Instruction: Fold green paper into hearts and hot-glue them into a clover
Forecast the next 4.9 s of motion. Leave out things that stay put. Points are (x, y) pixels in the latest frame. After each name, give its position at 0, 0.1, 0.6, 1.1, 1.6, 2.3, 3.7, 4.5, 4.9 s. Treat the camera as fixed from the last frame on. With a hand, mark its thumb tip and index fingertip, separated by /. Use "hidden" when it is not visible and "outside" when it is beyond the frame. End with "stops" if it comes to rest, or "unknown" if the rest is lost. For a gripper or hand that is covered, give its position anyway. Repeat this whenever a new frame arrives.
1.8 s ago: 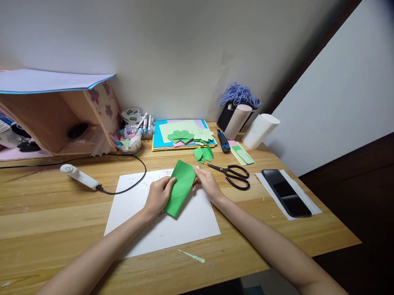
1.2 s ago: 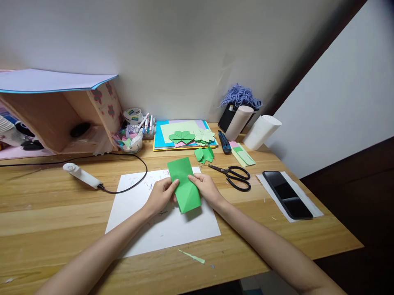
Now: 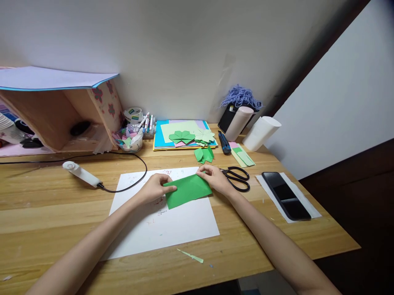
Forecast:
green paper sheet: (188, 190) (187, 193) (183, 200) (181, 201) (186, 190) (188, 178) (183, 187) (180, 186) (180, 177)
left hand: (178, 187)/(173, 190) (179, 189)/(177, 191) (181, 186)/(181, 193) (180, 185)/(181, 191) (173, 180)/(173, 188) (178, 190)/(183, 185) (166, 207)/(184, 189) (179, 205)/(180, 194) (171, 177)/(166, 179)
right hand: (198, 172)/(198, 175) (196, 174)/(196, 177) (193, 180)/(192, 182) (190, 181)/(190, 185) (197, 172)/(196, 175) (200, 168)/(198, 171) (199, 172)/(192, 174) (199, 197)/(193, 197) (196, 174)/(198, 178)

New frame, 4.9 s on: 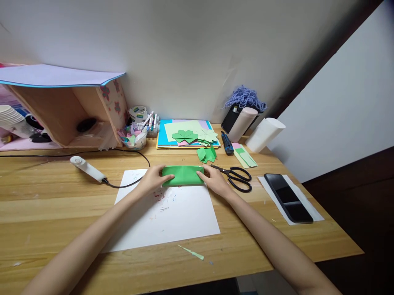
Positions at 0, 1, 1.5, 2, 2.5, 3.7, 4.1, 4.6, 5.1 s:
green paper sheet: (183, 175) (184, 171) (186, 174) (182, 177) (184, 178) (184, 184) stops
left hand: (174, 175)/(168, 177) (171, 166)/(163, 173) (175, 171)/(171, 167) (178, 171)/(176, 176) (181, 171)/(176, 179) (181, 175)/(178, 185) stops
right hand: (198, 172)/(201, 176) (201, 166)/(206, 166) (201, 167)/(203, 169) (195, 173)/(193, 171) (191, 177)/(187, 176) (194, 174)/(192, 173) (197, 171)/(195, 173) stops

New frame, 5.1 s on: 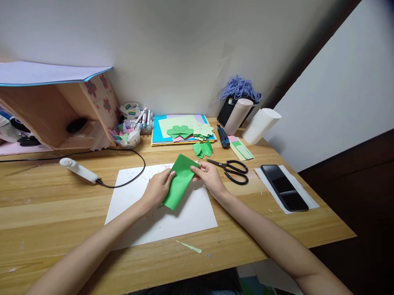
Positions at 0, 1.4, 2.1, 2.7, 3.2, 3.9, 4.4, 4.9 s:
green paper sheet: (180, 181) (183, 177) (177, 187) (182, 192) (179, 187) (183, 191) (181, 186) (189, 175)
left hand: (175, 172)/(174, 180) (180, 175)/(182, 182) (179, 172)/(177, 174) (178, 176)/(176, 169) (175, 175)/(172, 181) (179, 180)/(177, 186) (175, 174)/(177, 178) (164, 168)/(165, 172)
right hand: (190, 167)/(192, 170) (187, 172)/(189, 177) (181, 182)/(188, 188) (185, 178)/(186, 181) (193, 169)/(193, 172) (190, 177)/(189, 179) (192, 173)/(190, 172) (200, 162)/(201, 162)

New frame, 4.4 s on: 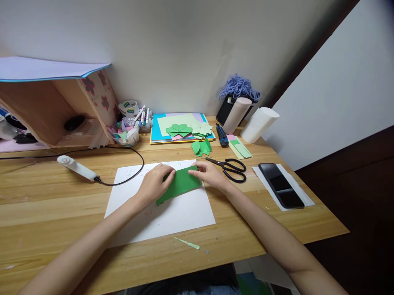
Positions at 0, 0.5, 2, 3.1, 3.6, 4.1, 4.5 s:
green paper sheet: (180, 184) (188, 173) (173, 171) (166, 173) stops
left hand: (173, 172)/(175, 176) (163, 166)/(164, 170) (171, 182)/(171, 175) (155, 186)/(152, 189) (156, 186)/(151, 191) (157, 186)/(161, 179) (161, 194)/(176, 185)
right hand: (191, 171)/(189, 170) (199, 160)/(199, 160) (192, 170)/(191, 171) (182, 172)/(187, 175) stops

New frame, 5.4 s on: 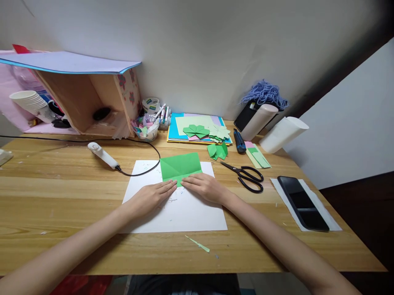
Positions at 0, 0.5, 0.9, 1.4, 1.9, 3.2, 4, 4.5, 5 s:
green paper sheet: (181, 169) (182, 170) (183, 170) (181, 180) (184, 180) (181, 184) (183, 181) (179, 184) (180, 183)
left hand: (164, 196)/(179, 189) (161, 198)/(174, 190) (180, 187)/(177, 182) (172, 162)/(173, 164) (174, 181)/(181, 175) (176, 180)/(182, 173) (182, 202)/(189, 179) (174, 177)/(179, 173) (173, 174)/(168, 169)
right hand: (192, 186)/(183, 184) (211, 185)/(200, 182) (204, 179)/(204, 170) (197, 162)/(198, 166) (190, 167)/(192, 168) (192, 179)/(183, 173) (208, 186)/(196, 179) (188, 179)/(181, 175) (189, 178)/(183, 173)

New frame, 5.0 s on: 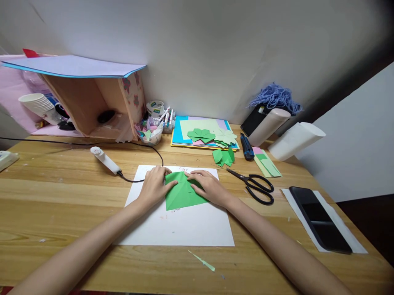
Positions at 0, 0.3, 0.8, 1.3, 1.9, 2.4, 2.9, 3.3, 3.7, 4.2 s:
left hand: (177, 181)/(171, 175) (175, 183)/(179, 179) (178, 184)/(187, 175) (181, 186)/(184, 186) (180, 188)/(186, 186) (185, 193)/(186, 189) (179, 198)/(178, 203) (180, 194)/(180, 191) (184, 197)/(184, 188) (184, 197)/(184, 188)
right hand: (194, 186)/(188, 180) (194, 186)/(187, 181) (193, 185)/(187, 181) (194, 186)/(188, 183) (194, 184)/(185, 173) (190, 184)/(185, 177) (187, 184)/(185, 177) (187, 191)/(185, 178) stops

